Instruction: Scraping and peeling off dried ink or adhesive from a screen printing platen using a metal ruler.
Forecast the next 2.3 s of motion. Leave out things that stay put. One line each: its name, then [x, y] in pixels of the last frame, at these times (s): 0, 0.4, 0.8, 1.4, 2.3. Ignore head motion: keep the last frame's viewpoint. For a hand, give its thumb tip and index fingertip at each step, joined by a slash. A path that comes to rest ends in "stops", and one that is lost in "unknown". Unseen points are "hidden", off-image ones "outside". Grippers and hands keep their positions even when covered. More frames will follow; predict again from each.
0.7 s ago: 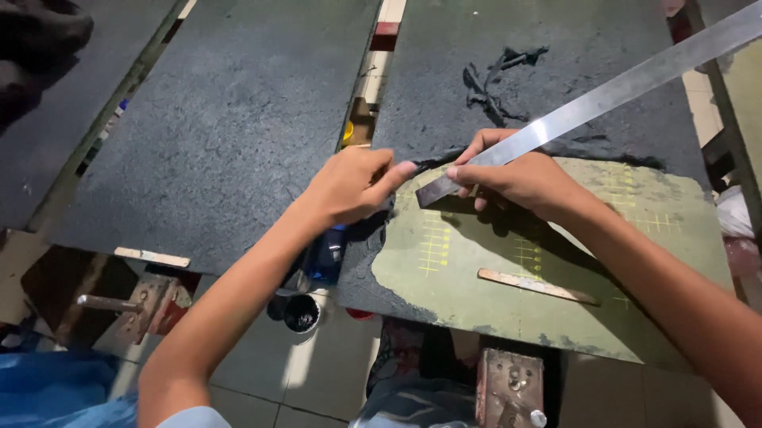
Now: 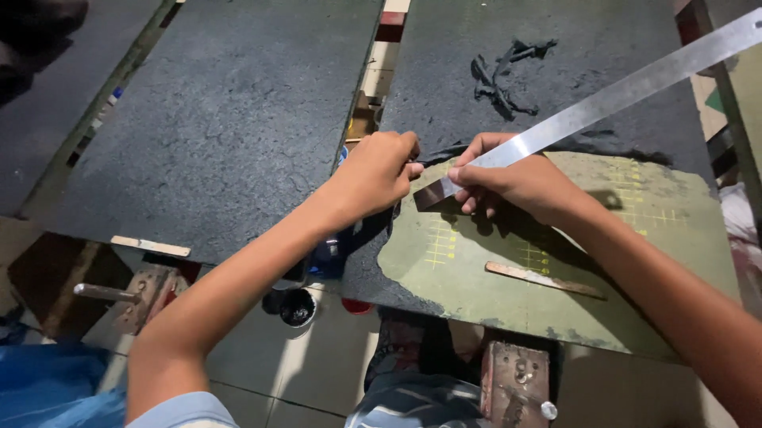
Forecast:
long metal ruler: [595, 107] [600, 110] [579, 105] [578, 102] [600, 120]
left hand: [417, 168]/[412, 158] [414, 161]/[415, 157] [416, 164]/[400, 159] [412, 156]/[400, 167] [413, 154]/[396, 165]
right hand: [453, 178]/[456, 173] [452, 169]/[457, 165] [441, 168]/[445, 167] [451, 154]/[454, 152] [458, 168]/[466, 158]

